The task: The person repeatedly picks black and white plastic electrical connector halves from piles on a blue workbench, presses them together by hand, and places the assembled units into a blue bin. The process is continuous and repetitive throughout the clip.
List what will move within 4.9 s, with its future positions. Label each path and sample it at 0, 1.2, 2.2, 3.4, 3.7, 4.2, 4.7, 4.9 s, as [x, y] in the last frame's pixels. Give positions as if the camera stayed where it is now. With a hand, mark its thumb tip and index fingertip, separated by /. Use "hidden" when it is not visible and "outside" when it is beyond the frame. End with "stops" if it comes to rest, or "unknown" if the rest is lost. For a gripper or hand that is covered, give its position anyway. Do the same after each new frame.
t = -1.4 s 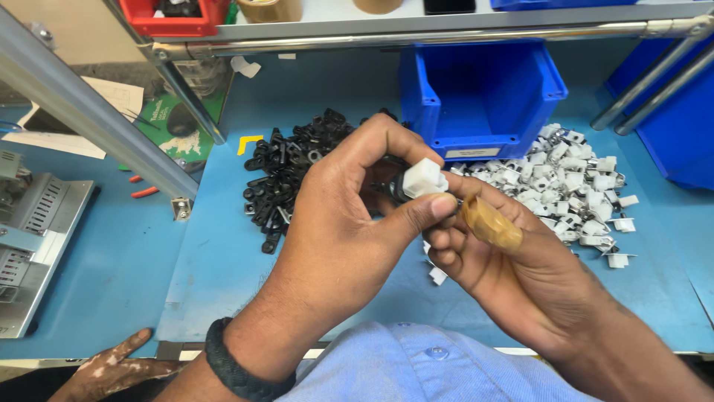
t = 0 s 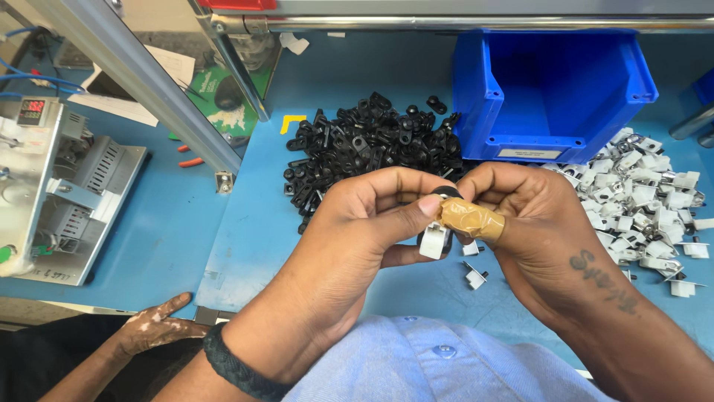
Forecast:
black and white connector assembly: [438, 229] [427, 163] [186, 223] hidden hidden hidden hidden hidden
white connector half: hidden hidden [515, 288] [439, 208] [423, 226] [480, 176] [440, 186] [432, 194]
black connector half: hidden hidden hidden [413, 221] [403, 228] [439, 189] [433, 168] [435, 172]
left hand: [437, 197]/[454, 195] [405, 141]/[419, 124] [191, 234]/[178, 228] [415, 223]/[408, 203] [411, 213]/[409, 195] [447, 214]/[449, 159] [446, 216]/[446, 126] [441, 227]/[453, 148]
right hand: [455, 212]/[452, 205] [443, 214]/[452, 163] [513, 293]/[519, 282] [437, 220]/[441, 203] [444, 240]/[428, 213] [498, 202]/[479, 175] [461, 193]/[458, 166] [467, 193]/[464, 173]

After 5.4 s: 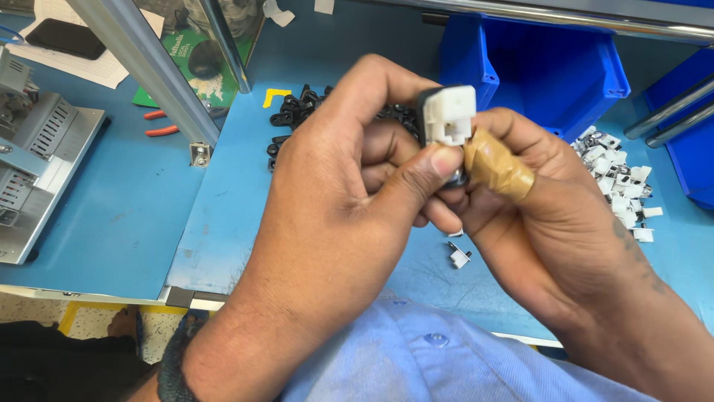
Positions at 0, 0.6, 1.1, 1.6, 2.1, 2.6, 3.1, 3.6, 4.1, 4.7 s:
white connector half: [451, 114] [432, 90] [431, 141] [413, 178] [308, 106] [289, 200] [167, 173] stops
black connector half: [431, 117] [400, 104] [406, 143] [421, 116] [299, 67] [291, 209] [174, 179] stops
left hand: [454, 149]/[444, 111] [448, 103]/[405, 60] [459, 143]/[409, 111] [390, 103]/[418, 106] [224, 53]/[244, 40] [245, 191]/[259, 192] [128, 109]/[127, 104] [254, 223]/[273, 218] [66, 147]/[106, 143] [260, 165]/[261, 156]
right hand: [478, 136]/[455, 134] [486, 154]/[440, 110] [478, 118]/[440, 89] [442, 128]/[431, 122] [327, 92]/[314, 73] [281, 202]/[277, 176] [374, 264]/[381, 247] [419, 263]/[427, 252] [474, 289]/[479, 281] [458, 271]/[466, 252]

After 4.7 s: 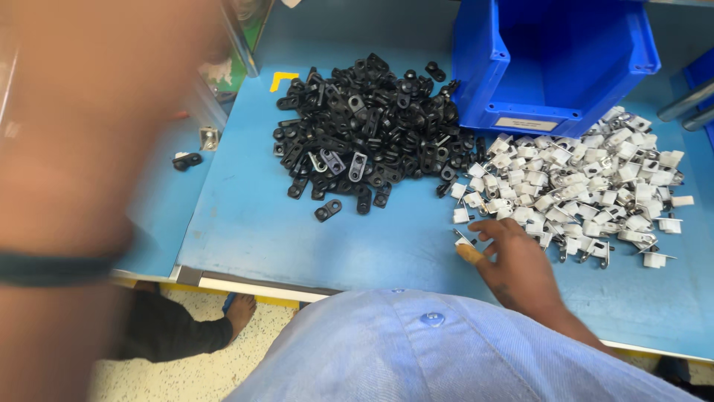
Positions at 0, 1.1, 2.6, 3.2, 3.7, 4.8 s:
white connector half: [463, 240] [426, 172] outside [543, 100] [345, 53] [335, 117]
black connector half: [328, 210] [414, 183] [602, 87] [518, 92] [393, 94] [390, 75]
left hand: [259, 137]/[261, 127] [409, 186]/[417, 169] [652, 122]/[637, 74] [518, 140]/[552, 65] [358, 90]/[352, 68] [372, 96]/[356, 87]
right hand: [460, 254]/[472, 235] [425, 190]/[425, 167] outside/[713, 104] [562, 104]/[533, 119] [411, 94]/[385, 82] [406, 92]/[404, 47]

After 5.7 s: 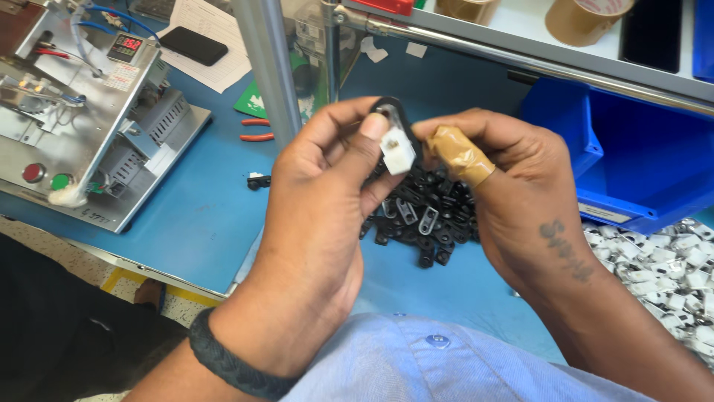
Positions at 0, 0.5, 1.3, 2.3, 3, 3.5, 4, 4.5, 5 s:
white connector half: [396, 150] [342, 203] [224, 186] hidden hidden hidden hidden hidden hidden
black connector half: [394, 121] [340, 214] [230, 179] hidden hidden hidden hidden hidden hidden
white connector half: hidden hidden [551, 311] outside outside outside outside outside outside
black connector half: hidden hidden [451, 270] outside outside outside outside outside outside
left hand: [378, 119]/[391, 102] [324, 199]/[336, 198] [424, 277]/[438, 267] [640, 310]/[624, 293] outside/[685, 220] [702, 290]/outside outside/[705, 252] outside outside
right hand: [424, 147]/[416, 131] [360, 221]/[362, 195] [546, 321]/[536, 302] [685, 342]/[688, 316] outside outside/[697, 268] outside outside/[696, 290] outside/[704, 294]

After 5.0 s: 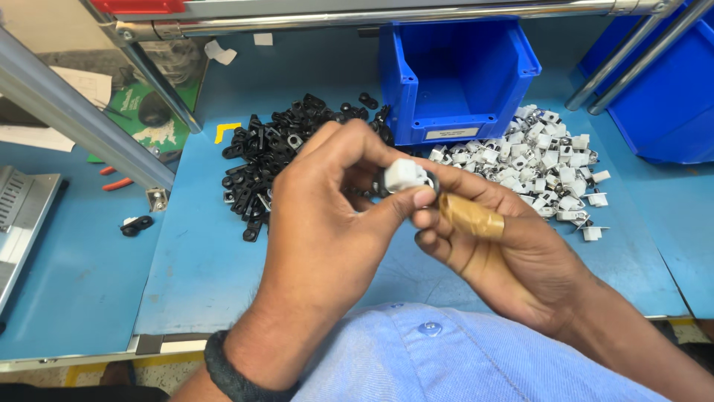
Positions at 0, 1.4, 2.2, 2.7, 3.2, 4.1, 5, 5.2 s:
white connector half: [405, 175] [280, 158] [87, 218] [100, 212] stops
black connector half: [387, 183] [272, 173] [92, 225] [100, 220] stops
black connector half: hidden hidden hidden [231, 198] [230, 205] [233, 250] stops
black connector half: hidden hidden [332, 220] [332, 220] [332, 220] [332, 218] [336, 231] [339, 235]
white connector half: hidden hidden hidden hidden hidden hidden [471, 254] [480, 275]
left hand: [428, 195]/[401, 181] [233, 159]/[250, 154] [79, 231]/[38, 231] [242, 199]/[229, 189] [245, 198]/[237, 196] [313, 216]/[323, 210] [315, 229]/[319, 212] [316, 226]/[325, 212]
right hand: [454, 205]/[415, 173] [258, 174]/[244, 140] [416, 214]/[437, 193] [424, 229]/[431, 207] [441, 243]/[444, 224] [450, 264]/[449, 228] [446, 258]/[460, 237] [446, 277]/[465, 256]

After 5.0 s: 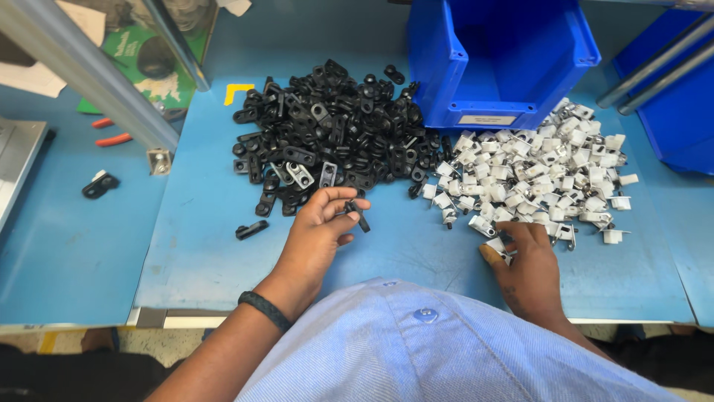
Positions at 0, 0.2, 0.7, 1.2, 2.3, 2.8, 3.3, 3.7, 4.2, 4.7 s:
black connector half: [358, 216] [362, 219] [402, 221] [408, 203] [342, 194] [352, 185] [411, 138] [466, 141] [531, 115] [458, 107]
white connector half: hidden hidden [496, 239] [450, 183] [331, 175] [351, 160] [426, 117] [487, 147] [592, 75] [551, 98]
white connector half: [498, 247] [506, 269] [470, 265] [457, 263] stops
left hand: [355, 215]/[357, 197] [356, 213]/[363, 197] [407, 210]/[418, 200] [425, 196]/[435, 179] [306, 181]/[315, 157] [322, 175]/[342, 148] [414, 140]/[414, 99] [491, 170]/[507, 113] [612, 114]/[585, 84] [599, 117]/[572, 107]
right hand: [482, 252]/[497, 230] [480, 271]/[502, 250] [494, 249]/[497, 234] [452, 200]/[443, 170] [343, 192]/[328, 163] [352, 180]/[348, 168] [450, 140]/[443, 113] [497, 149]/[494, 155] [640, 127]/[592, 107] [606, 149]/[547, 104]

